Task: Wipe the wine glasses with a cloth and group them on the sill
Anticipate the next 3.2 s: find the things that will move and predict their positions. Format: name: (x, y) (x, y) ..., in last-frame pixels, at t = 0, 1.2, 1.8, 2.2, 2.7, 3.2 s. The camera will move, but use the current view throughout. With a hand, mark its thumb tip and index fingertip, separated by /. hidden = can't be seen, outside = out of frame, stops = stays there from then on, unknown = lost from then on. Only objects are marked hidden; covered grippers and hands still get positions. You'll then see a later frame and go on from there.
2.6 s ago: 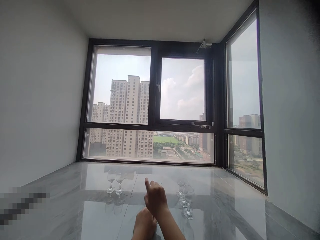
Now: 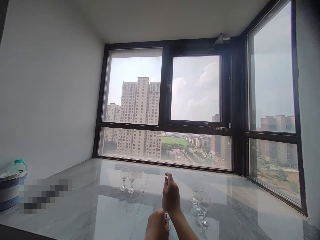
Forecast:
grey cloth: hidden (169, 208) (170, 216) (233, 236) (231, 234) (234, 231)
clear wine glass: (166, 212) (152, 196) (151, 196) (157, 199) (172, 202) (190, 187)
left hand: (168, 219)/(169, 218) (159, 205)/(161, 211) (159, 205)/(160, 214) (162, 208)/(162, 214) (167, 214)/(166, 215) (184, 197)/(182, 198)
right hand: (167, 179)/(164, 175) (187, 210)/(178, 187) (173, 213)/(177, 196) outside/(230, 221) outside/(232, 222) outside/(233, 223)

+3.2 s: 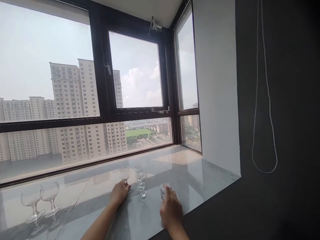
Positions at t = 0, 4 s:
grey cloth: (163, 193) outside
left hand: (128, 187)/(127, 189) outside
right hand: (168, 201)/(163, 187) outside

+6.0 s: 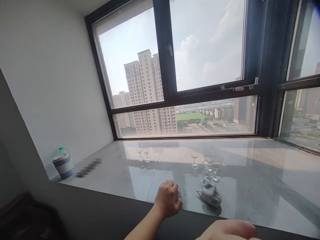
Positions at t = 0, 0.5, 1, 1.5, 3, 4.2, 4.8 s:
clear wine glass: (146, 153) (146, 153) (146, 153) (146, 153) (146, 153) (145, 151) (159, 162)
left hand: (179, 198)/(177, 194) (179, 199)/(177, 194) (179, 200)/(177, 194) (178, 198)/(177, 193) (178, 198)/(177, 194) (150, 161)/(150, 160) (166, 179)/(166, 176)

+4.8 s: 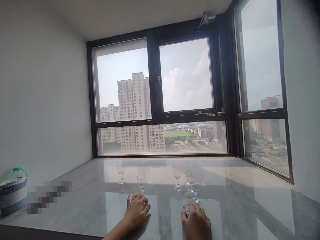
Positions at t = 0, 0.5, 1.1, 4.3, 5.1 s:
grey cloth: (186, 210) (186, 210) (186, 210) (182, 212) (139, 186)
clear wine glass: (142, 184) (158, 193) (157, 194) (154, 197) (152, 196)
left hand: (148, 205)/(149, 202) (166, 228)/(165, 215) (167, 232)/(164, 217) (164, 229)/(160, 218) (164, 230)/(162, 212)
right hand: (188, 211)/(188, 207) (187, 210)/(188, 206) (187, 209)/(189, 206) (184, 208)/(191, 200) (150, 183)/(150, 180)

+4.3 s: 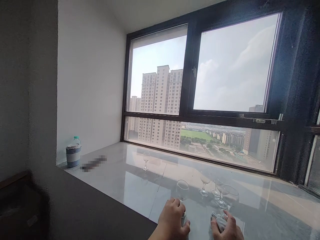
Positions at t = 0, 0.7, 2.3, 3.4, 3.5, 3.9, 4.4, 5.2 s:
grey cloth: (219, 221) (178, 180) (175, 183) (175, 180) (175, 180) hidden hidden hidden
left hand: (190, 227)/(185, 214) (189, 227)/(186, 209) (190, 227)/(188, 205) stops
right hand: (214, 216)/(221, 210) (179, 179)/(179, 176) (174, 179)/(176, 173) (175, 177)/(176, 176) (175, 177)/(176, 178) stops

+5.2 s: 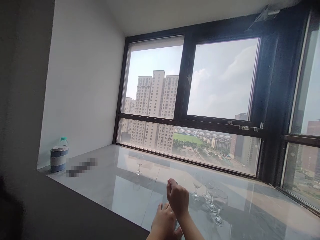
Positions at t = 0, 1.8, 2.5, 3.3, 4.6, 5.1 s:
grey cloth: hidden (175, 199) (187, 211) outside outside outside
right hand: (170, 182)/(170, 183) (181, 191)/(177, 186) (197, 203)/(194, 199) (221, 234)/(217, 223) outside/(240, 233) outside/(239, 230)

